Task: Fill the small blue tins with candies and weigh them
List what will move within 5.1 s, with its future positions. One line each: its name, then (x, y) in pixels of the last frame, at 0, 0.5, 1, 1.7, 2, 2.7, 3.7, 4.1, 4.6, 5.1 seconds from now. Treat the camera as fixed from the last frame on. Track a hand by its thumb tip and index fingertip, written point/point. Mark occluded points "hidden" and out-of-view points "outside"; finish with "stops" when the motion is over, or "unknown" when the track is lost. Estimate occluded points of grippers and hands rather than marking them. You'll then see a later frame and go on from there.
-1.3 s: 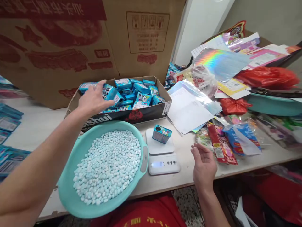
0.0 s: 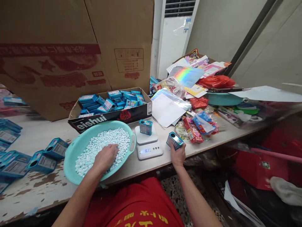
small blue candy tin: (175, 141) (167, 139) (139, 134) (128, 127) (131, 128) (126, 131) (126, 130) (124, 132) stops
left hand: (117, 148)/(117, 145) (117, 141)/(117, 137) (139, 145)/(138, 131) (125, 144)/(123, 135) (114, 150)/(114, 145) (105, 159)/(106, 156) (106, 162)/(109, 159) (105, 147)/(107, 144) (116, 134)/(119, 134) (116, 134)/(119, 134)
right hand: (170, 142)/(178, 143) (174, 136)/(169, 138) unknown

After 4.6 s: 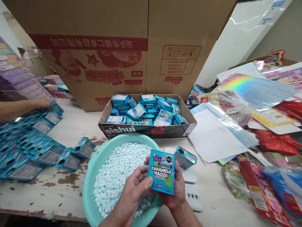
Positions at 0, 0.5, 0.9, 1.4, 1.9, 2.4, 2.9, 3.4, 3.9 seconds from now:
small blue candy tin: (161, 172) (161, 171) (160, 169) (158, 168) (156, 167) (155, 167) (155, 169) (156, 170) (153, 174)
left hand: (153, 175)/(153, 166) (153, 174)/(152, 165) (150, 172)/(149, 163) (150, 173)/(147, 162) (145, 171)/(143, 163) (143, 169)/(144, 164) (139, 165)/(142, 164) (144, 167)/(144, 164) (150, 177)/(145, 162)
right hand: (174, 158)/(154, 158) (173, 157)/(154, 156) (172, 156)/(153, 155) (170, 156)/(155, 154) (168, 156)/(159, 154) (170, 155)/(159, 152) (169, 158)/(159, 150) (168, 157)/(158, 151) (160, 175)/(161, 155)

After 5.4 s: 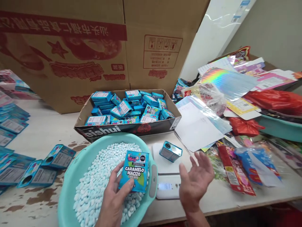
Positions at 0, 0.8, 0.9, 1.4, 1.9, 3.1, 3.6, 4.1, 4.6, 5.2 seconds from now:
small blue candy tin: (170, 152) (205, 166) (207, 166) (208, 169) (208, 169) (180, 154) (172, 156) stops
small blue candy tin: (134, 172) (137, 172) (137, 172) (137, 172) (138, 173) (140, 176) (141, 176) (142, 177) (142, 177) (149, 186)
left hand: (133, 174)/(123, 161) (139, 174)/(127, 160) (139, 174)/(127, 160) (139, 174)/(127, 161) (139, 174)/(128, 161) (140, 179)/(131, 163) (140, 180)/(132, 164) (140, 182)/(133, 164) (141, 183)/(133, 165) (147, 194)/(142, 169)
right hand: (178, 164)/(200, 155) (206, 150)/(199, 145) (206, 150)/(199, 147) (207, 150)/(199, 150) (207, 151)/(198, 147) (195, 148)/(185, 142) (181, 156)/(181, 151) (184, 165)/(189, 156) (179, 179)/(183, 170) (164, 183)/(165, 165)

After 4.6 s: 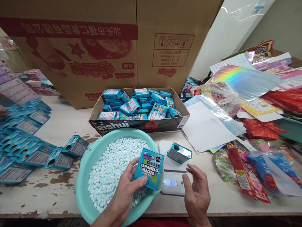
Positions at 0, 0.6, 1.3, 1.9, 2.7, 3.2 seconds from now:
small blue candy tin: (149, 169) (155, 177) (156, 177) (157, 178) stops
left hand: (148, 173)/(141, 157) (154, 183)/(149, 162) (155, 181)/(150, 162) (156, 183)/(150, 162) (157, 185)/(150, 162) (157, 185)/(150, 162)
right hand: (185, 175)/(190, 166) (170, 176)/(172, 160) (167, 174)/(167, 163) (168, 173)/(166, 163) (169, 174)/(167, 164) (170, 176)/(168, 164)

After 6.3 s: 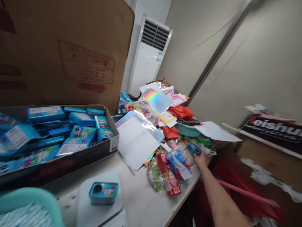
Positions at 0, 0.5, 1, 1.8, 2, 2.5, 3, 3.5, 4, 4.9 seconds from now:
small blue candy tin: (104, 193) (104, 193) (107, 200) outside outside outside (99, 204) (106, 195) (107, 192) (103, 201)
small blue candy tin: (193, 149) (195, 157) (195, 157) (195, 157) (195, 157) (195, 157) (195, 157) (195, 157) (195, 157) hidden
right hand: (199, 145)/(202, 144) (180, 200)/(193, 191) (102, 213)/(115, 189) outside outside outside (90, 221)/(101, 195) (110, 208)/(121, 183) (136, 211)/(141, 200) (103, 212)/(114, 190)

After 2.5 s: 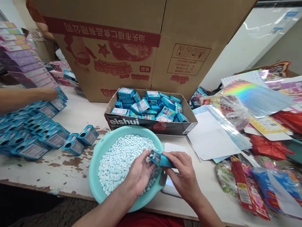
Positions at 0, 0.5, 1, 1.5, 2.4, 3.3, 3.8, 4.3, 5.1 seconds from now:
small blue candy tin: (161, 160) (181, 155) (181, 155) (181, 154) (183, 156) (95, 132) (98, 132) stops
small blue candy tin: (142, 106) (142, 106) (142, 106) (142, 106) (142, 106) (142, 106) (142, 105) (147, 115) (145, 160)
left hand: (147, 148)/(152, 149) (149, 153)/(151, 150) (149, 168)/(151, 163) (150, 168)/(151, 164) (162, 166)/(164, 158) (94, 135)/(89, 133) (145, 109)/(145, 97) (143, 101)/(151, 106) (145, 141)/(161, 147)
right hand: (168, 163)/(163, 153) (184, 159)/(187, 151) (189, 162)/(196, 154) (206, 179)/(208, 177) (185, 161)/(189, 155) (187, 158)/(186, 154) (182, 162)/(182, 158) (184, 168)/(185, 162) (164, 182)/(172, 168)

